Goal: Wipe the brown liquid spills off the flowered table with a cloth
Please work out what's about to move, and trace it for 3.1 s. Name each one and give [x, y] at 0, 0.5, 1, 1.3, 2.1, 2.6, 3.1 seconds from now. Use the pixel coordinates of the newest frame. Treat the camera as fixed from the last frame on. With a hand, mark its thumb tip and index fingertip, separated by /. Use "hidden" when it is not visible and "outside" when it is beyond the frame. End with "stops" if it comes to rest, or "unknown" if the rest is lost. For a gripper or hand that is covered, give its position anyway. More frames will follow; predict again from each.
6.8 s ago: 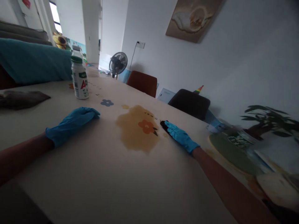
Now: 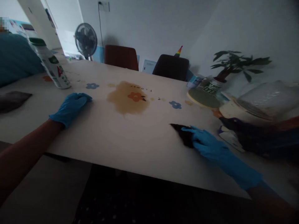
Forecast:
small black cloth: hidden [147, 133] [125, 93] [117, 99] [149, 105] [154, 109] [160, 114]

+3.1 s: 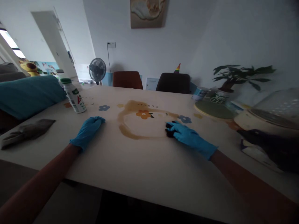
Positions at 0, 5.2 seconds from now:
small black cloth: [170, 130] [124, 126]
right hand: [170, 134]/[162, 132] [131, 126]/[119, 125]

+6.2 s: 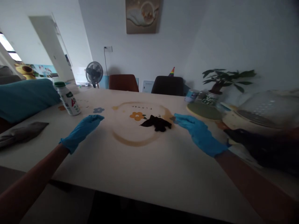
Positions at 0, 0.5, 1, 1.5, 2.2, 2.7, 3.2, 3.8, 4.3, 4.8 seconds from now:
small black cloth: [156, 123] [165, 126] [156, 124] [152, 128] [169, 121] [169, 124] [168, 127] [147, 143] [165, 138] [175, 118]
left hand: [98, 120]/[103, 118] [156, 128]/[168, 120] [149, 124]/[155, 125] [151, 126]/[151, 124] [166, 121]/[172, 117] unknown
right hand: [180, 123]/[174, 120] [199, 129]/[189, 129] [197, 129]/[190, 130] [196, 130]/[187, 131] [202, 129]/[191, 130] [202, 129]/[192, 129] [198, 128]/[192, 130] [196, 132]/[190, 131] stops

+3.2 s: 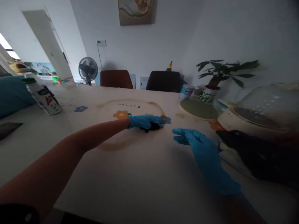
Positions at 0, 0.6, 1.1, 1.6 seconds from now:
small black cloth: [153, 127] [124, 146] [146, 140] [164, 117]
left hand: [147, 126]/[163, 126] [117, 145]/[134, 147] [144, 140]/[155, 140] [164, 117]/[163, 119]
right hand: [182, 129]/[177, 130] [179, 133]/[175, 132] [180, 132]/[175, 132] [179, 135]/[174, 134]

